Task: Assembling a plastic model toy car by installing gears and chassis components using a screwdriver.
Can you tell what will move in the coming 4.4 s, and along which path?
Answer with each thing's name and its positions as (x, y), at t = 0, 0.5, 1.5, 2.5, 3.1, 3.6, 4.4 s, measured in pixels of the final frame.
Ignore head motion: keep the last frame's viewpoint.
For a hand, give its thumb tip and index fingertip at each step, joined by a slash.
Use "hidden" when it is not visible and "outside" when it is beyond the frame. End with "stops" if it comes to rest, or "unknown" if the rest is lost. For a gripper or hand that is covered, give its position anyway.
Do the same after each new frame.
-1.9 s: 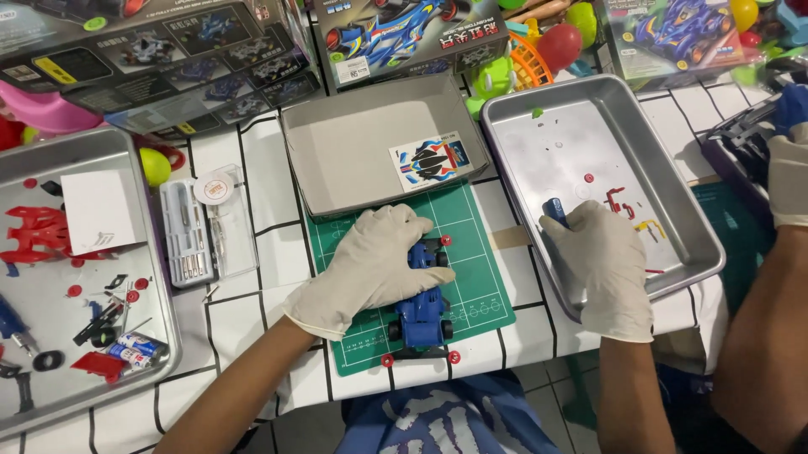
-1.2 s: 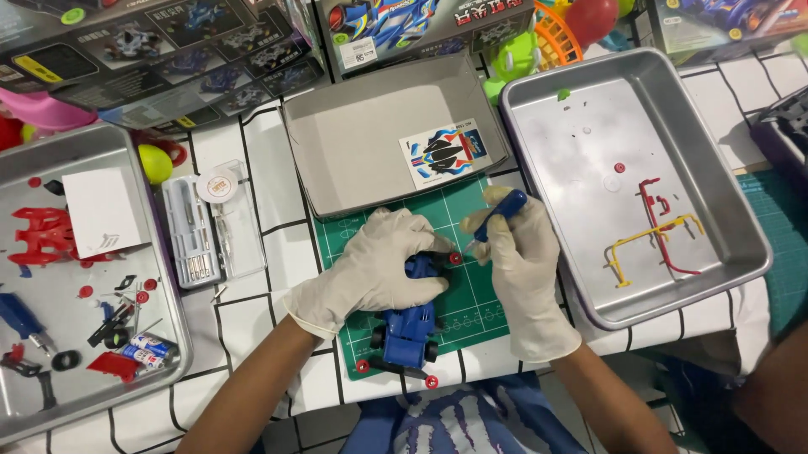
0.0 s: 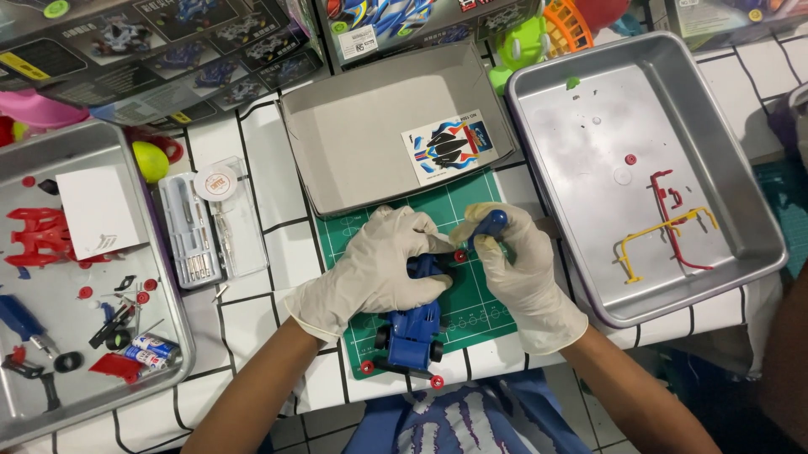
blue-handled screwdriver: (487, 228) (478, 234) (483, 237) (492, 235) (518, 243) (580, 208) (576, 222)
left hand: (442, 283)/(445, 255) (441, 285)/(451, 253) (440, 286)/(451, 256) (442, 287)/(454, 256) (441, 286)/(454, 257) (450, 284)/(454, 247) (443, 315)/(391, 257)
right hand: (475, 228)/(477, 216) (464, 239)/(465, 228) (474, 250)/(472, 231) (471, 246)/(475, 229) (491, 238)/(513, 241) (572, 211)/(599, 241) (643, 168)/(637, 149)

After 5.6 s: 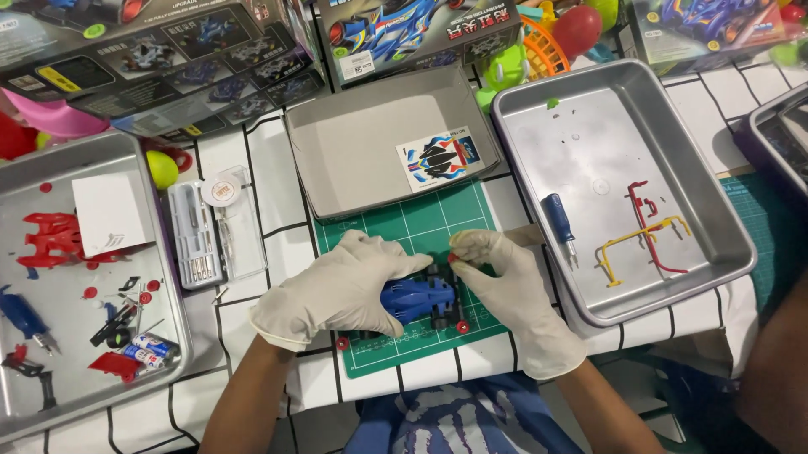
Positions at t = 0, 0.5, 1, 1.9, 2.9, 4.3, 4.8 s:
small red roller: (452, 257) (451, 262) (450, 263) (451, 267) (456, 268) (452, 276) (450, 277)
tiny metal screw: (573, 111) (573, 111) (573, 111) hidden hidden (459, 272) hidden
left hand: (400, 340)/(424, 263) (398, 340)/(423, 262) (398, 338)/(424, 262) (399, 341)/(431, 266) (398, 341)/(430, 268) (387, 331)/(430, 270) (386, 330)/(431, 271)
right hand: (452, 267)/(454, 246) (451, 271)/(454, 253) (450, 273)/(452, 251) (624, 125)/(615, 114) (575, 122)/(578, 107) (454, 276)/(473, 277) (452, 277)/(466, 279)

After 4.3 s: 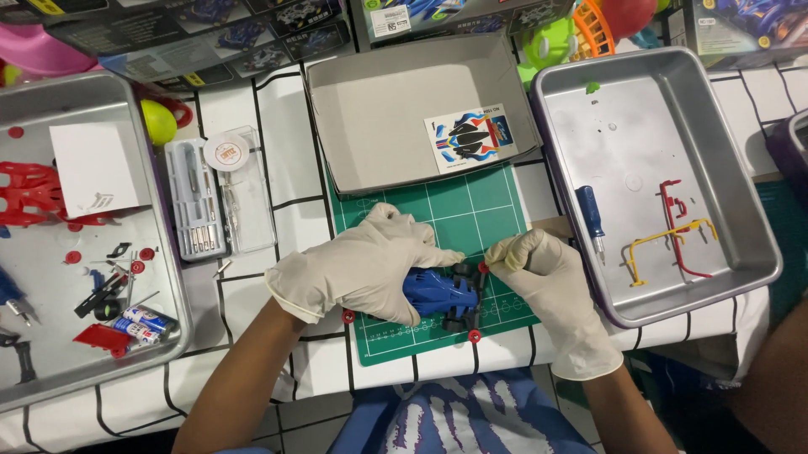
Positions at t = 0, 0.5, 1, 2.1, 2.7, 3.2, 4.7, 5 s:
right hand: (483, 266)/(506, 269) (482, 268)/(499, 271) (477, 272)/(493, 273) (485, 274)/(493, 272) (487, 272)/(490, 266) (485, 271)/(491, 271) (485, 273)/(486, 273) (490, 270)/(493, 273)

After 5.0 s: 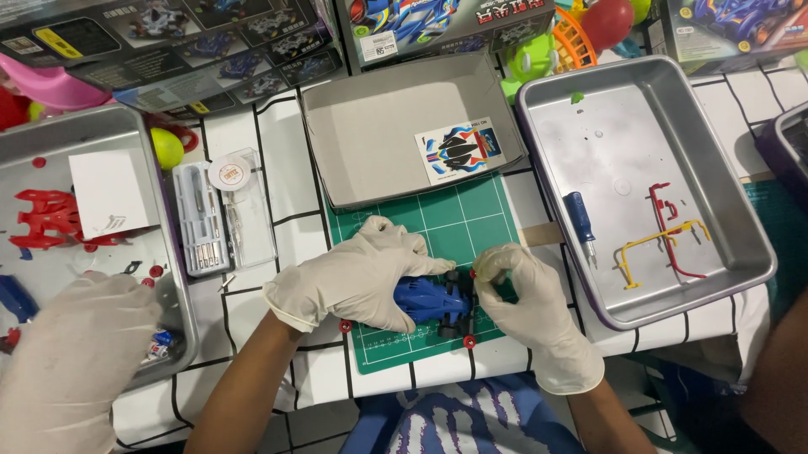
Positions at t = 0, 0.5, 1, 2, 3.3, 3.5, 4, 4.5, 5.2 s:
blue-handled screwdriver: (581, 224) (581, 224) (581, 224) (674, 214) (524, 258) (521, 260) (510, 268) (506, 259) (512, 258)
left hand: (406, 330)/(449, 268) (407, 329)/(448, 266) (408, 332)/(451, 269) (452, 336)/(464, 274) (461, 316)/(464, 276) stops
right hand: (482, 275)/(484, 278) (479, 280)/(480, 274) (480, 279)/(474, 270) (662, 209)/(659, 205) (517, 256)/(512, 247) (509, 256)/(509, 249) (480, 258)/(495, 242) (485, 263)/(484, 252) (494, 265)/(493, 250)

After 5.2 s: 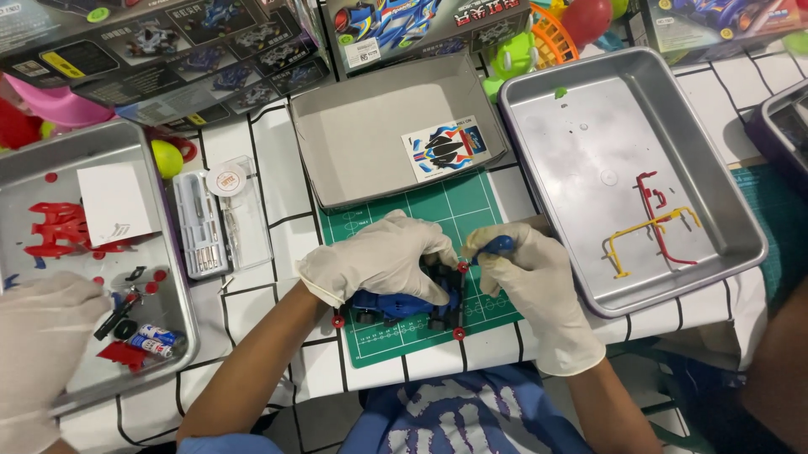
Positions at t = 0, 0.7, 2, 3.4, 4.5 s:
blue toy car: (400, 301) (401, 302) (414, 299) (427, 143) (414, 132)
blue-handled screwdriver: (494, 248) (487, 254) (602, 224) stops
small red roller: (462, 267) (462, 267) (471, 264) (446, 83) hidden
left hand: (446, 308)/(449, 270) (445, 307)/(447, 270) (410, 328)/(412, 289) (422, 104)/(411, 107) (404, 158)/(401, 117)
right hand: (476, 256)/(475, 242) (477, 271)/(471, 253) (606, 219)/(624, 201) (651, 231)/(653, 219) (632, 230)/(641, 219)

